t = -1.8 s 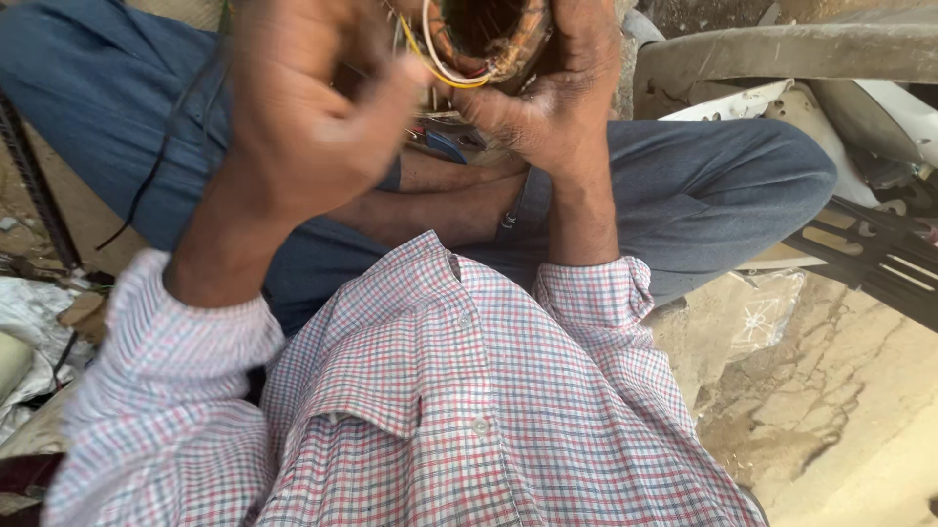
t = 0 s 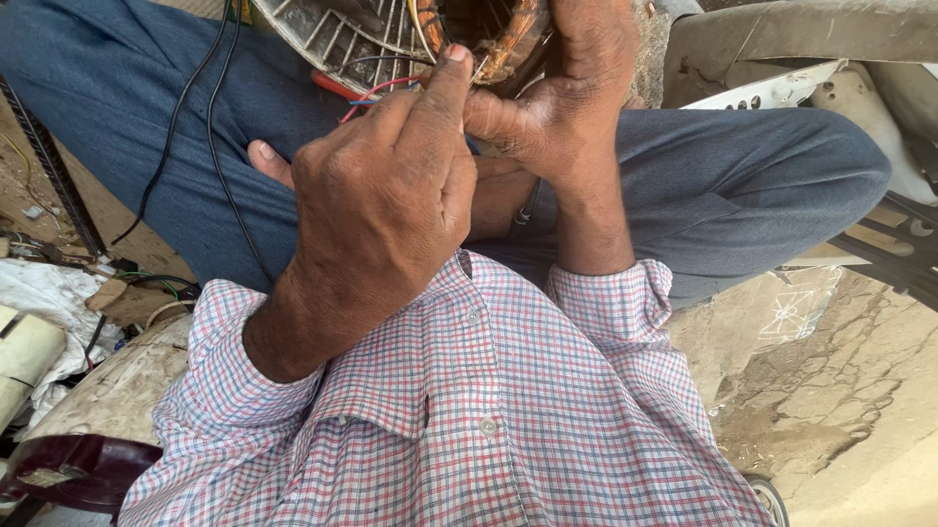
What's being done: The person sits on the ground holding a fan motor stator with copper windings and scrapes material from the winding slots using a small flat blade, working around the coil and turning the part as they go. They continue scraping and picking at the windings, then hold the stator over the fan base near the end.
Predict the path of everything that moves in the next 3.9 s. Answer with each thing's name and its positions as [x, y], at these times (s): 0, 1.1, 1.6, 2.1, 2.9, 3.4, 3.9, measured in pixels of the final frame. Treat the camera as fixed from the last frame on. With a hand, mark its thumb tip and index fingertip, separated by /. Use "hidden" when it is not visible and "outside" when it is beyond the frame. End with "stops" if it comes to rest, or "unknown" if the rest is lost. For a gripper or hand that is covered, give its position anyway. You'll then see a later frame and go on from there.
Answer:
fan motor stator with copper windings: [487, 23] [482, 5] [506, 3] [514, 36] [516, 38] [507, 22] [515, 35]
thin pointed wooden stick: hidden hidden [445, 1] [442, 162] [454, 127] [435, 204] hidden
left hand: [453, 126]/[452, 52] [456, 101]/[455, 12] [426, 65]/outside [488, 94]/[520, 10] [492, 96]/[496, 10] [485, 118]/[508, 71] [451, 87]/[475, 21]
right hand: [425, 101]/outside [430, 88]/outside [445, 66]/outside [457, 102]/outside [453, 109]/outside [464, 101]/outside [454, 108]/outside

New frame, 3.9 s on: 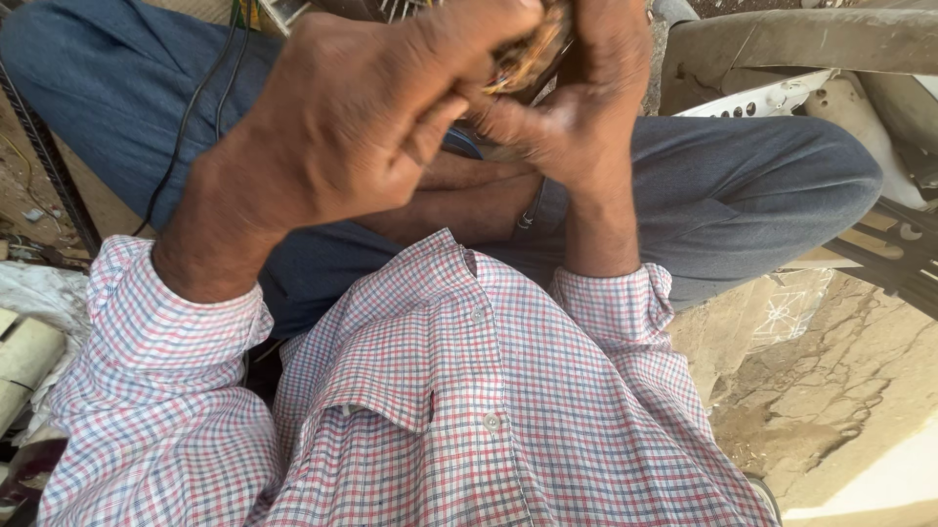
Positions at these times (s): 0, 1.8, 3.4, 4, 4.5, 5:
fan motor stator with copper windings: [520, 44] [562, 9] [511, 36] [504, 32] stops
right hand: [460, 114]/outside [507, 89]/outside [465, 113]/outside [454, 108]/outside [453, 113]/outside [444, 114]/outside

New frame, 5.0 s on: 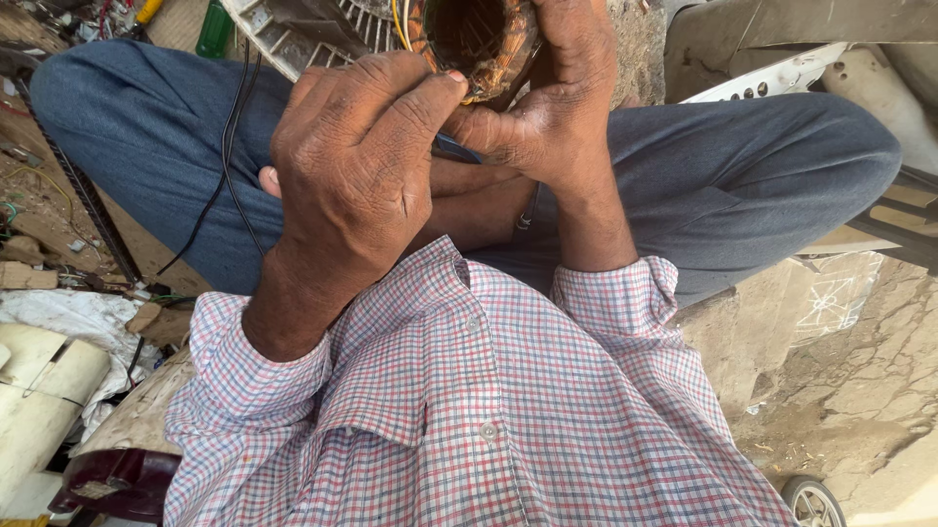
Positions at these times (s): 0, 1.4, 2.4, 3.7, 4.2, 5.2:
fan motor stator with copper windings: [475, 37] [477, 36] [486, 36] [506, 26] [536, 33] [466, 24]
small flat metal blade: hidden hidden [439, 56] [477, 53] [528, 95] [461, 76]
left hand: [436, 108]/[454, 74] [417, 101]/[435, 64] [428, 98]/[428, 80] [482, 46]/[471, 21] [520, 78]/[509, 57] [456, 66]/[483, 15]
right hand: [432, 124]/outside [451, 119]/outside [448, 128]/outside [441, 104]/outside [514, 120]/[532, 114] [482, 77]/[493, 67]

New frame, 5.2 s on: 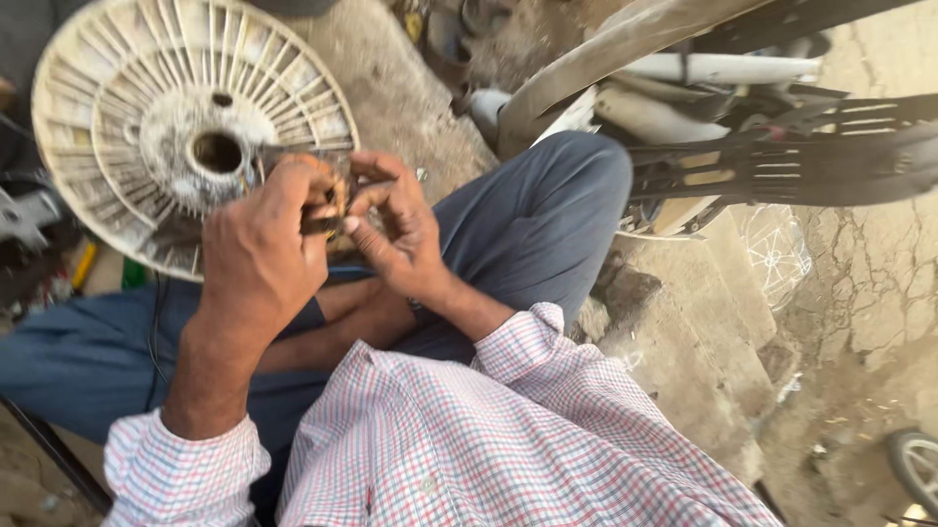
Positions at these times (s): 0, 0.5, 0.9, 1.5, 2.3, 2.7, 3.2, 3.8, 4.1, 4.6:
fan motor stator with copper windings: [311, 190] [275, 180] [279, 192] [281, 197] [295, 187] [305, 181] [312, 197] [308, 193] [321, 187] [299, 188]
small flat metal blade: [322, 224] [275, 203] [273, 239] [289, 233] [313, 225] [300, 214] [282, 200] [291, 205] [312, 189] [285, 189]
left hand: [318, 219]/[316, 181] [275, 192]/[270, 163] [280, 202]/[282, 172] [251, 204]/[228, 178] [311, 251]/[288, 229] [320, 222]/[285, 189] [307, 198]/[283, 179] [303, 205]/[281, 171] [320, 197]/[297, 170] [300, 197]/[278, 167]
right hand: [341, 218]/[345, 208] [305, 215]/[314, 179] [331, 220]/[303, 201] [308, 218]/[295, 195] [334, 232]/[314, 179] [342, 231]/[338, 175] [343, 231]/[361, 198] [344, 215]/[353, 184] [344, 211]/[350, 181] [343, 210]/[341, 178]

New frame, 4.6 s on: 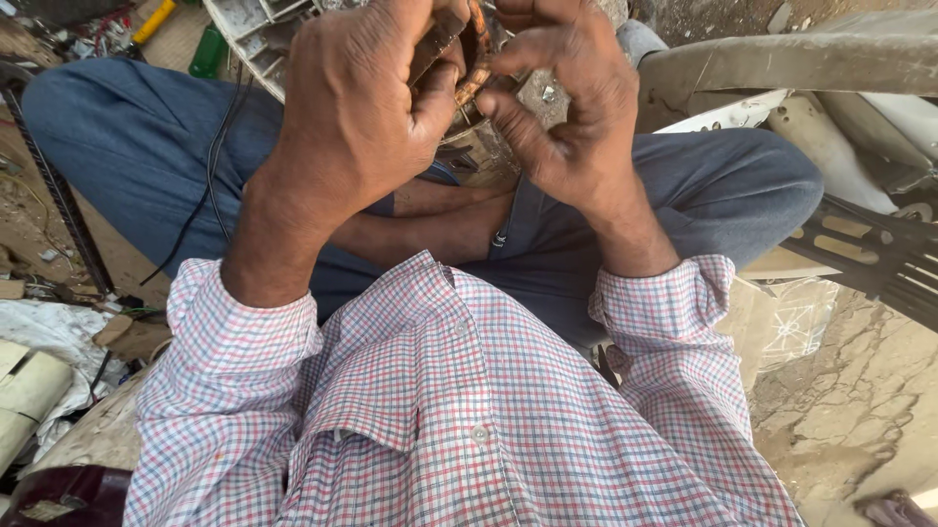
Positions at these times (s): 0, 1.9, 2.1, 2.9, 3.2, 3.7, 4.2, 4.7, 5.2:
fan motor stator with copper windings: [447, 53] [443, 65] [441, 68] [429, 78] [458, 63] [431, 25] [431, 38] stops
small flat metal blade: [434, 47] [457, 87] [460, 81] [429, 30] outside outside outside outside outside
left hand: [441, 65]/[444, 16] [425, 129]/[421, 92] [430, 119]/[428, 78] [429, 95]/[406, 28] outside outside outside outside outside
right hand: [476, 102]/[498, 64] [462, 147]/[456, 2] unknown

